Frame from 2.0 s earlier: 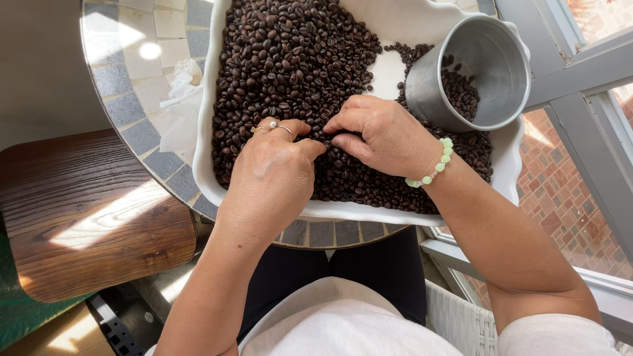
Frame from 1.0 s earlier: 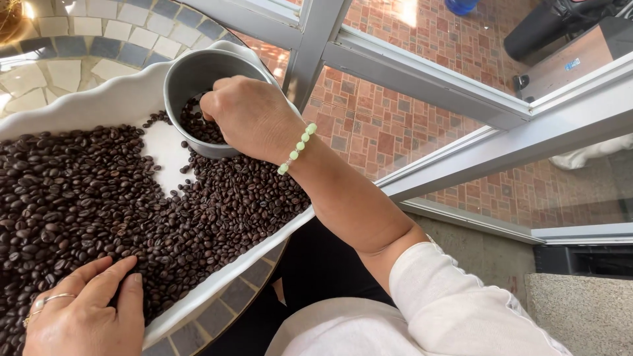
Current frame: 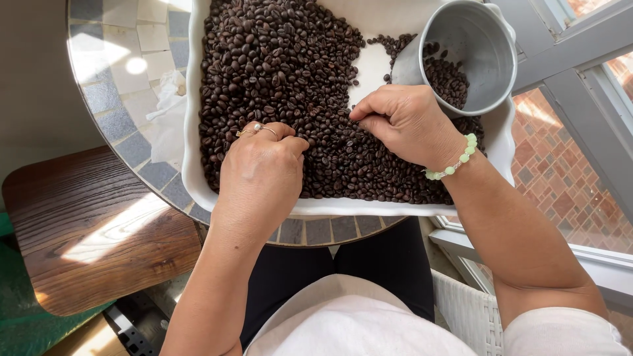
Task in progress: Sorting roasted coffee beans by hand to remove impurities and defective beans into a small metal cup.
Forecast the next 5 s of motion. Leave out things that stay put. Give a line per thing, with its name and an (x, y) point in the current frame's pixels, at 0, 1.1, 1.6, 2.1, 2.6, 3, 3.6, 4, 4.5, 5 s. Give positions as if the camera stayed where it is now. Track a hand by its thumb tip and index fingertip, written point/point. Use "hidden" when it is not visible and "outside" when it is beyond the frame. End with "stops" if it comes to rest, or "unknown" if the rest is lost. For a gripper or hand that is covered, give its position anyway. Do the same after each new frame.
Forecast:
dark roasted coffee bean: hidden hidden hidden hidden hidden hidden hidden (334, 106) (406, 90) hidden
left hand: (301, 152)/(306, 147) (302, 155)/(306, 145) (317, 153)/(321, 140) (324, 170)/(328, 156) (320, 171)/(322, 158) (319, 173)/(320, 161) (352, 189)/(332, 180) (351, 186)/(331, 178) (344, 181)/(322, 181) (338, 179)/(319, 180)
right hand: (359, 120)/(354, 120) (366, 109)/(356, 108) (329, 140)/(322, 121) (351, 118)/(342, 109) (345, 185)/(334, 146) (366, 168)/(359, 157) (352, 117)/(349, 114) (337, 109)/(332, 102) (396, 74)/(382, 85) (373, 125)/(366, 127)

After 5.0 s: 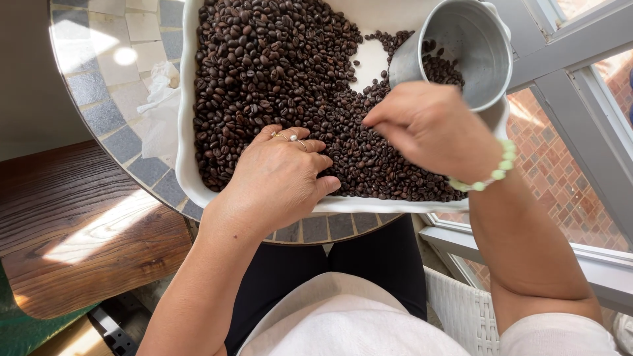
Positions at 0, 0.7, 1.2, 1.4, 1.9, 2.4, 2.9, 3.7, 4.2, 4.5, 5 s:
left hand: (337, 178)/(318, 179) (333, 178)/(322, 176) (333, 177)/(320, 177) (332, 176)/(318, 177) (325, 176)/(317, 174) (325, 174)/(315, 173) (325, 175)/(316, 173) (325, 175)/(317, 172) (325, 176)/(316, 172) (325, 175)/(315, 172) (328, 173)/(325, 168)
right hand: (373, 123)/(367, 125) (359, 113)/(349, 110) (350, 114)/(352, 113) (354, 119)/(352, 115) (355, 132)/(349, 135) (352, 137)/(344, 139) (346, 141)/(343, 142) (350, 140)/(343, 142) (354, 136)/(348, 141) stops

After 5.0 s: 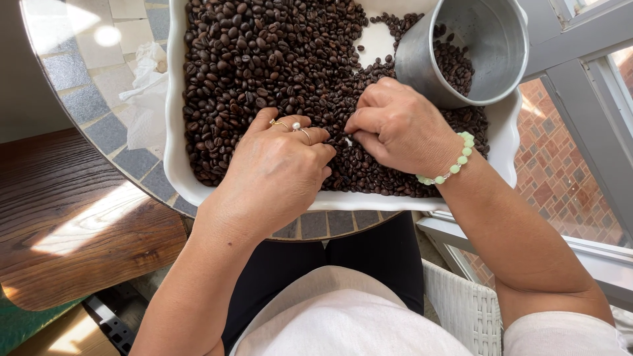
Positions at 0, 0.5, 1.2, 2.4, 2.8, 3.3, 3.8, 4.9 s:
left hand: (328, 167)/(324, 162) (365, 202)/(323, 182) (357, 192)/(315, 171) (349, 179)/(336, 149) (350, 181)/(327, 150) (356, 191)/(332, 141) (356, 189)/(327, 142) (345, 186)/(318, 141)
right hand: (356, 126)/(347, 129) (354, 130)/(345, 121) (342, 124)/(340, 120) (365, 99)/(350, 95) (364, 102)/(357, 108) (358, 129)/(351, 130) (381, 66)/(355, 36) (364, 162)/(336, 156)

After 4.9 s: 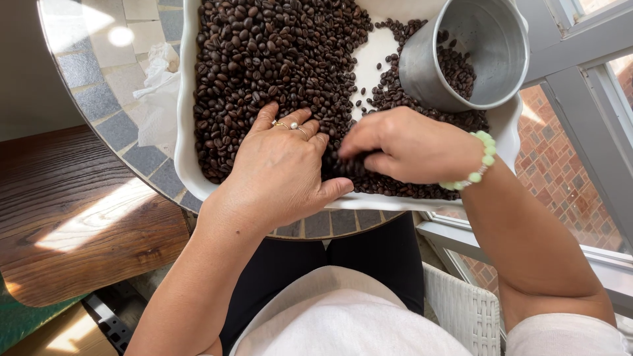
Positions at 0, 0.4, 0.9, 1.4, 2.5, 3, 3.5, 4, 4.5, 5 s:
left hand: (349, 187)/(322, 142) (348, 186)/(334, 139) (363, 196)/(329, 165) (359, 192)/(326, 154) (365, 205)/(353, 169) (366, 205)/(342, 166) (370, 202)/(345, 163) (370, 197)/(334, 158) (368, 193)/(332, 155) (364, 191)/(333, 152)
right hand: (367, 163)/(340, 157) (379, 121)/(367, 124) (355, 111)/(343, 104) (348, 156)/(344, 151) (374, 110)/(368, 111) (356, 100)/(351, 100) (359, 97)/(364, 99) (358, 138)/(349, 138) (368, 117)/(361, 118) (351, 168)/(344, 152)

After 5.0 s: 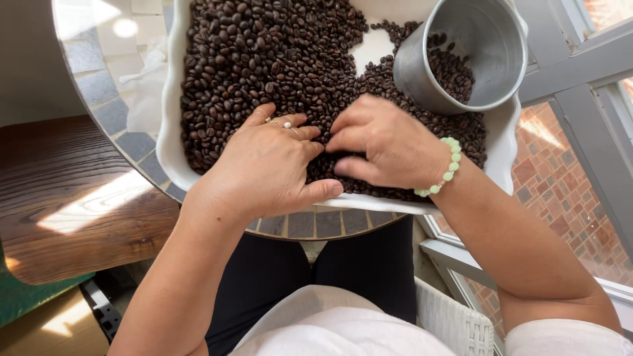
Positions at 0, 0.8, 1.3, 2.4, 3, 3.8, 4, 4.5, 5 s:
left hand: (343, 190)/(318, 150) (312, 168)/(317, 143) (316, 79)/(323, 86) (306, 93)/(306, 63) (304, 87)/(305, 56) (303, 73)/(315, 40) (300, 71)/(313, 40) (300, 71)/(312, 44) (343, 99)/(346, 93)
right hand: (334, 167)/(328, 150) (352, 118)/(346, 123) (365, 105)/(358, 105) (374, 91)/(355, 46) (350, 66)/(328, 36) (338, 112)/(334, 104) (351, 118)/(341, 115) (368, 110)/(353, 103) (360, 122)/(352, 112)

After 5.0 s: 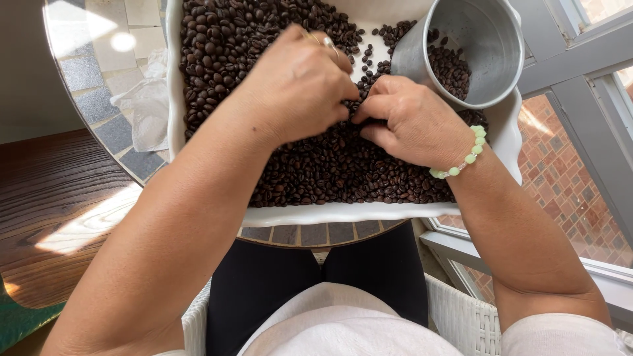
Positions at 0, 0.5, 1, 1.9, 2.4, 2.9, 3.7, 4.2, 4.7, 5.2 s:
left hand: (347, 110)/(348, 104) (309, 104)/(320, 104) (304, 97)/(316, 95) (304, 95)/(315, 84) (301, 92)/(310, 71) (305, 91)/(311, 72) (315, 92)/(315, 79) stops
right hand: (364, 131)/(356, 122) (370, 125)/(361, 124) (352, 132)/(341, 113) (351, 66)/(327, 32) (347, 133)/(316, 114) (363, 99)/(352, 93) (365, 90)/(355, 90) (358, 97)/(354, 98) (363, 98)/(354, 94) (365, 88)/(354, 87)

